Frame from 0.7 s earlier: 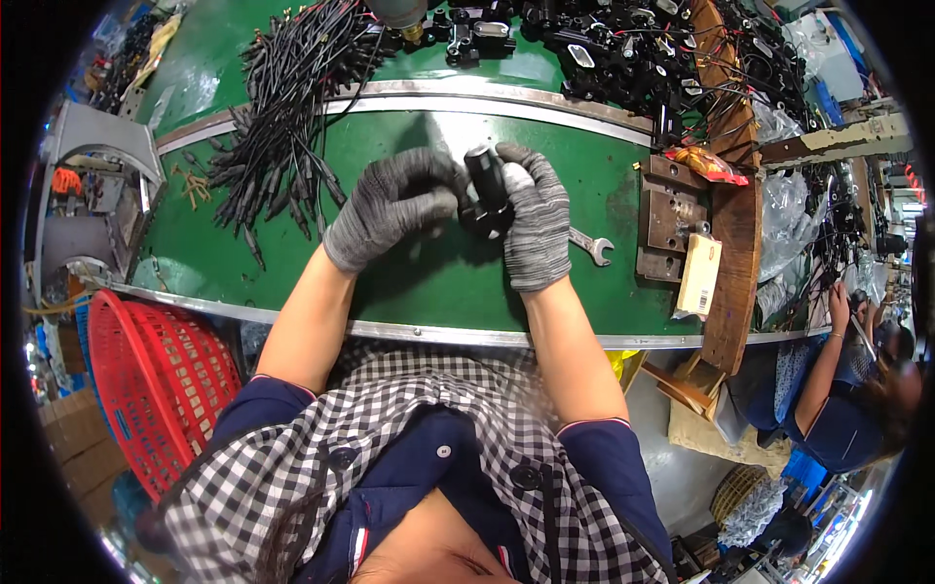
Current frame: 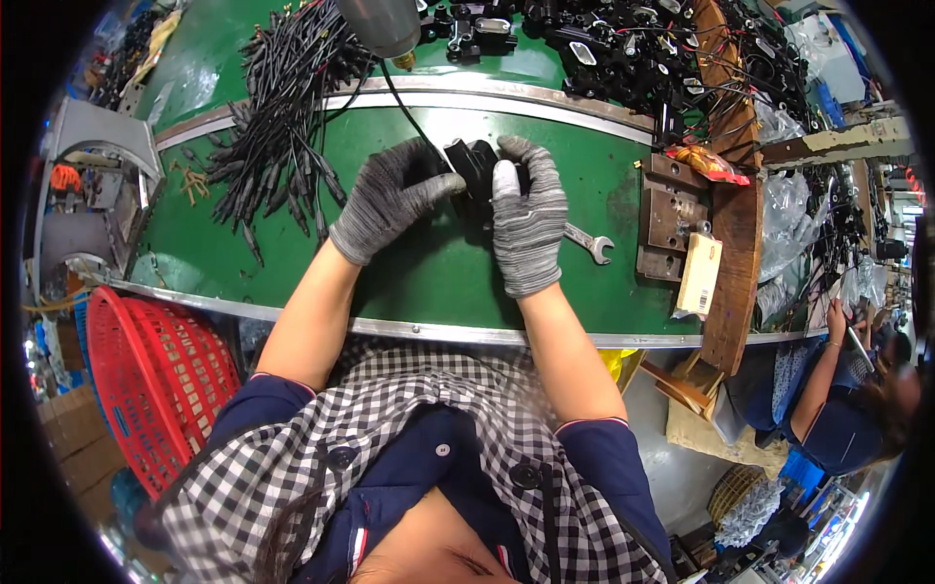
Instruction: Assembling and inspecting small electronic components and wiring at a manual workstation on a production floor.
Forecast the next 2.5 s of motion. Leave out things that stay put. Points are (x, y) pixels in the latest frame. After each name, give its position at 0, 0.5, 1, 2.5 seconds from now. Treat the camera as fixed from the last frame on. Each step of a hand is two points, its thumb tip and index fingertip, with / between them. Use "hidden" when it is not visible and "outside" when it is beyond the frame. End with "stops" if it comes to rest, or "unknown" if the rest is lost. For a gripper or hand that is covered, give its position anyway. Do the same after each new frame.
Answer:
left hand: (456, 181)/(441, 178) (451, 168)/(439, 169) (466, 179)/(454, 179) (435, 181)/(430, 185)
right hand: (505, 163)/(506, 145) (503, 158)/(502, 144) (509, 163)/(505, 150) (488, 163)/(485, 151)

